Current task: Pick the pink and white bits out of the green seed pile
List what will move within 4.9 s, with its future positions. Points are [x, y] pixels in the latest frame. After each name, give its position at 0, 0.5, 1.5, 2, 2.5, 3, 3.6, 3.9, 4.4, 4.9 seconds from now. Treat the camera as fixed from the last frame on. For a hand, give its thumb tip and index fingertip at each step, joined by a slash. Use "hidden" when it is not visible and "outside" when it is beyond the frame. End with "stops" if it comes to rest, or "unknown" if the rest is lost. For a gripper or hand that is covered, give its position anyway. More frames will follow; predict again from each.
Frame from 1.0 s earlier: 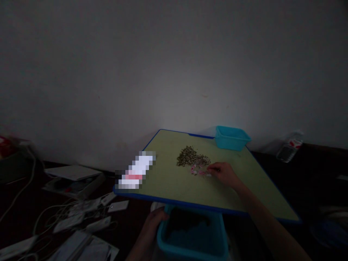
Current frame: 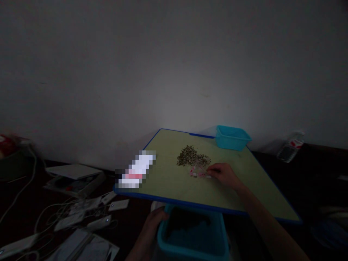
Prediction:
clear plastic scraper with pink print: [200, 172] [198, 173] [215, 185] [214, 180] [210, 179] [201, 175] [201, 175] [204, 174] [207, 174] [211, 172]
right hand: [210, 172]/[207, 173] [210, 173]/[207, 174] [230, 192]/[224, 189] [229, 187]/[224, 184] [226, 187]/[220, 184] [215, 183]/[210, 180] [215, 192]/[209, 184] [218, 193]/[211, 185] [219, 192]/[213, 189] [221, 189]/[217, 187]

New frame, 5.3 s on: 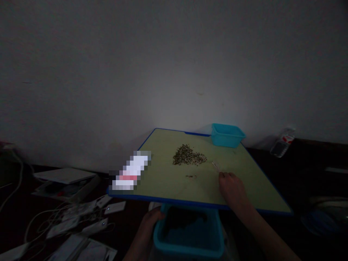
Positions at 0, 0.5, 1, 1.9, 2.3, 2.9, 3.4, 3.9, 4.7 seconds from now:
clear plastic scraper with pink print: [216, 167] [223, 166] [193, 168] [192, 171] [211, 176] [210, 178] [211, 177] [210, 175] [211, 180]
right hand: [225, 180]/[222, 179] [233, 174]/[232, 175] [205, 172]/[201, 170] [204, 173]/[200, 173] [223, 179]/[219, 178] [222, 182]/[218, 180] [223, 181]/[219, 180] [222, 178]/[217, 178] [222, 182]/[218, 182]

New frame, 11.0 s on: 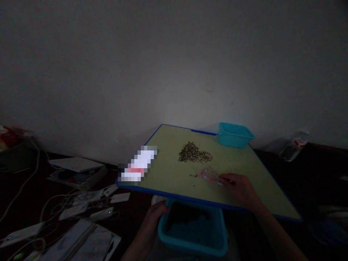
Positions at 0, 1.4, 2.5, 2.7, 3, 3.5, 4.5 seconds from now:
clear plastic scraper with pink print: [210, 175] [204, 191] [203, 173] [200, 173] [200, 175] [199, 177] [199, 180]
right hand: [224, 180]/[219, 178] [220, 195]/[213, 195] [216, 177]/[211, 176] [213, 176]/[208, 175] [213, 177]/[209, 177] [212, 180]/[207, 179] [213, 182]/[208, 182]

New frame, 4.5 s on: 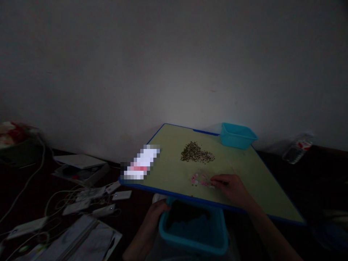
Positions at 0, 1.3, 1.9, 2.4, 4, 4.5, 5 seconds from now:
clear plastic scraper with pink print: [201, 180] [180, 182] [190, 173] [204, 172] [224, 166] [232, 151] [229, 156]
right hand: [215, 182]/[210, 182] [191, 203]/[184, 193] [190, 193]/[189, 194] [209, 191]/[207, 190] [233, 169]/[233, 173] [241, 156]/[238, 157] [242, 159]/[237, 157]

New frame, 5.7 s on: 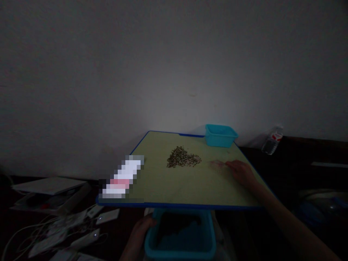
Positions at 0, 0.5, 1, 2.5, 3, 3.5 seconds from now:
clear plastic scraper with pink print: [218, 165] [223, 181] [218, 164] [200, 152] [197, 153] [194, 153]
left hand: [159, 221]/[163, 221] [159, 219]/[162, 223] [158, 219]/[158, 217] [154, 220]/[152, 221] unknown
right hand: [234, 167]/[227, 164] [240, 183]/[233, 182] [228, 164]/[224, 163] [205, 155]/[205, 155] [202, 157]/[202, 158] [199, 156]/[198, 157]

